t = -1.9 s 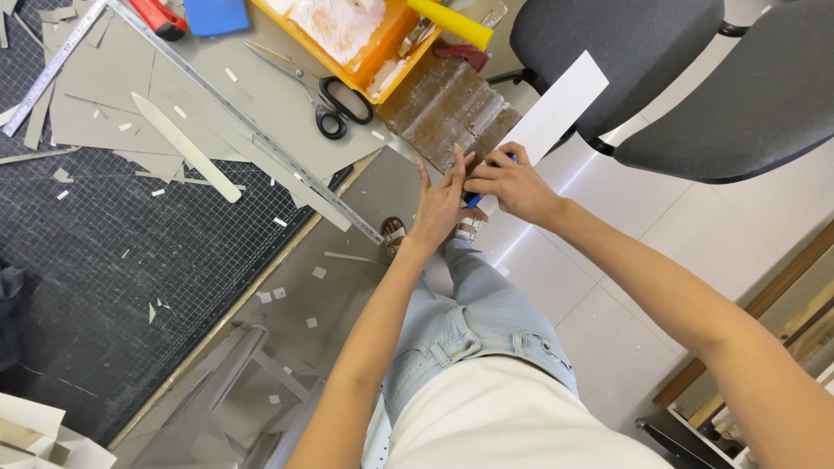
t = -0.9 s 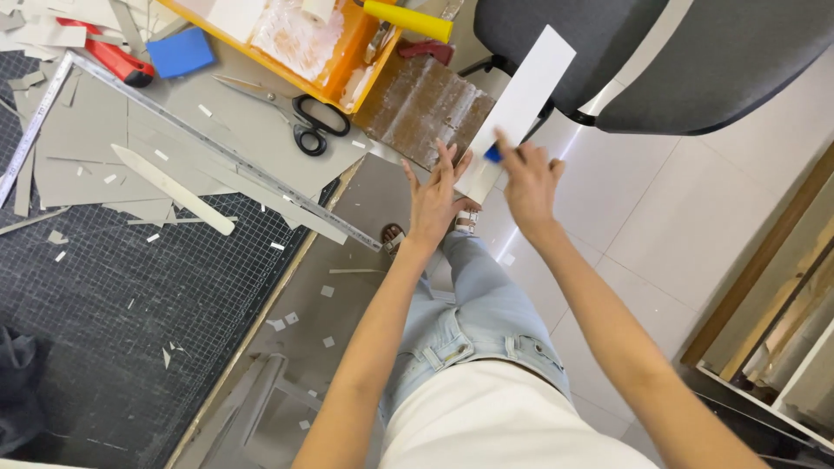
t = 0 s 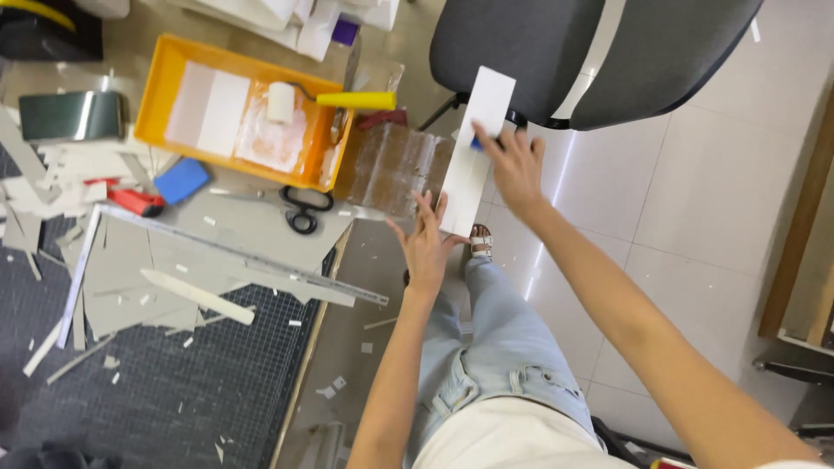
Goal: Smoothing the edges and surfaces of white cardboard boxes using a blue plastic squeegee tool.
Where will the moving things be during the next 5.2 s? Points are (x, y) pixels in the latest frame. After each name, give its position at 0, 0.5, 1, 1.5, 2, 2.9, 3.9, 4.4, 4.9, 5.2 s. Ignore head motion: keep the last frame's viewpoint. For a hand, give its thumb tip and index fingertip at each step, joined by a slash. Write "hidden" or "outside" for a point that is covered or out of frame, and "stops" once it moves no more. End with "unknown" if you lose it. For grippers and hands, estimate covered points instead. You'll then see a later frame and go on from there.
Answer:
white cardboard box: (474, 152) (476, 153) (471, 168) (452, 225) stops
blue squeegee with black felt edge: (482, 143) (494, 124) (465, 229) (497, 256) (486, 215) (495, 169) (490, 176) (484, 186) (440, 214) (482, 173)
left hand: (467, 238)/(421, 192) (464, 236)/(424, 192) (445, 189)/(456, 147) (489, 165)/(488, 149) (475, 159)/(486, 147) (467, 154)/(491, 146) (467, 152)/(491, 146) (460, 152)/(490, 141) (434, 198)/(431, 188) (480, 183)/(483, 142)
right hand: (500, 153)/(472, 132) (504, 136)/(483, 115) (466, 190)/(483, 176) (493, 241)/(497, 230) (475, 220)/(461, 216) (485, 178)/(470, 170) (481, 176)/(469, 171) (473, 191)/(460, 182) (462, 226)/(466, 193) (460, 216)/(478, 183)

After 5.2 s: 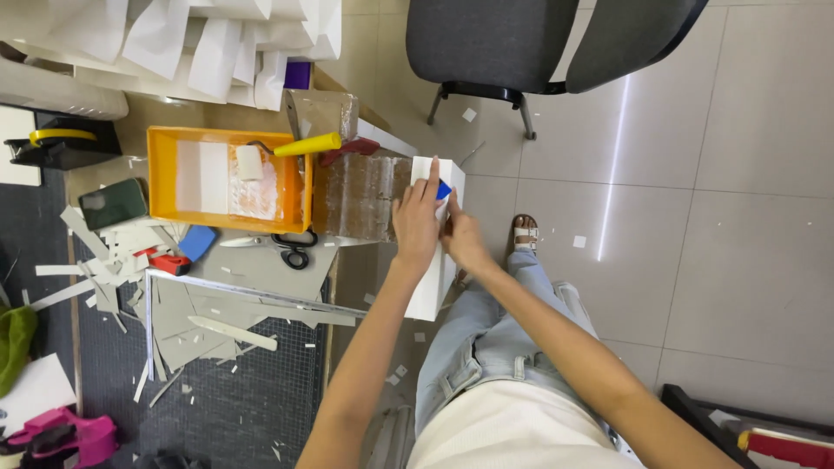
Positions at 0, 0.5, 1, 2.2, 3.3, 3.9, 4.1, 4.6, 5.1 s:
white cardboard box: (437, 238) (448, 234) (457, 232) (462, 235) (462, 237) (448, 236) (446, 221) (442, 201) (443, 199)
blue squeegee with black felt edge: (439, 191) (451, 181) (447, 173) (452, 170) (421, 162) (421, 221) (425, 193) (423, 209) (422, 213)
left hand: (442, 200)/(432, 162) (448, 184)/(450, 147) (445, 179)/(443, 147) (447, 180)/(451, 147) (428, 166)/(407, 146) (429, 226)/(407, 201) (433, 200)/(408, 173) (428, 217)/(405, 189) (431, 220)/(403, 191)
right hand: (436, 230)/(451, 193) (438, 234)/(456, 194) (442, 235)/(460, 191) (442, 244)/(463, 198) (447, 243)/(463, 196) (438, 229)/(460, 191) (438, 207)/(459, 170) (443, 177)/(461, 151) (432, 212)/(456, 182)

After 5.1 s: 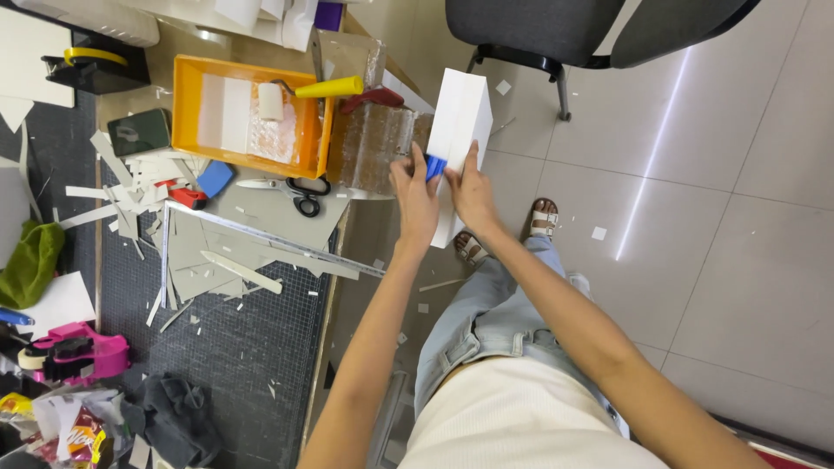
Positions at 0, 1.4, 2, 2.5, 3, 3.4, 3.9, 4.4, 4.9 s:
white cardboard box: (456, 154) (456, 113) (459, 114) (466, 111) (460, 113) (459, 111) (459, 108) (456, 101) (455, 101)
blue squeegee with black felt edge: (433, 167) (430, 176) (468, 138) (479, 188) (473, 191) (472, 184) (474, 172) (497, 71) outside
left hand: (441, 175)/(416, 141) (436, 185)/(412, 154) (468, 148)/(468, 128) (471, 150)/(460, 114) (470, 148)/(458, 112) (468, 147)/(459, 112) (463, 142)/(458, 110) (471, 155)/(464, 109) (463, 154)/(462, 105)
right hand: (443, 166)/(472, 139) (449, 146)/(473, 124) (472, 169)/(453, 165) (468, 194)/(475, 187) (462, 194)/(470, 185) (462, 189)/(470, 183) (464, 176)/(474, 165) (485, 79)/(499, 68) outside

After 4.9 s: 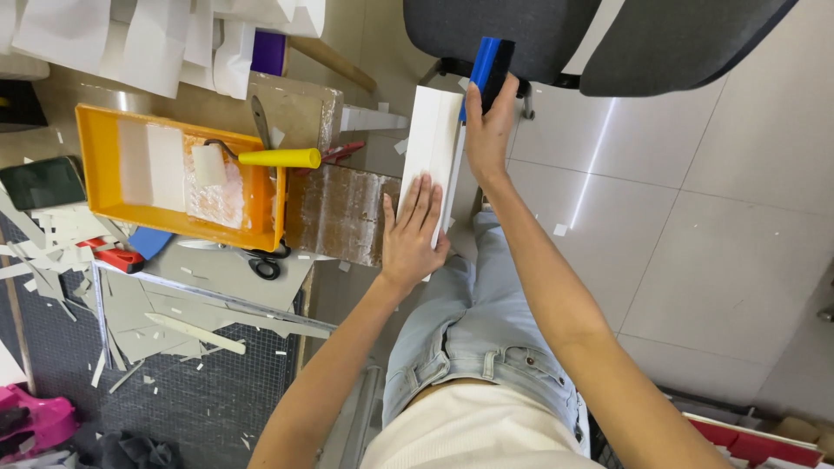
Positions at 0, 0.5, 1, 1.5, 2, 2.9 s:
white cardboard box: (430, 176) (433, 174) (437, 174) (428, 182) (427, 178) (420, 194)
blue squeegee with black felt edge: (487, 76) (486, 51) (482, 99) (485, 106) (421, 258) (424, 270)
left hand: (440, 229)/(438, 185) (440, 229)/(438, 185) (440, 230)/(438, 186) (449, 259)/(439, 223) (430, 274)/(388, 242) (424, 267)/(374, 248)
right hand: (475, 83)/(490, 69) (477, 59)/(491, 41) (488, 85)/(483, 72) (494, 110)/(486, 95) (437, 246)/(411, 239) (442, 262)/(416, 258)

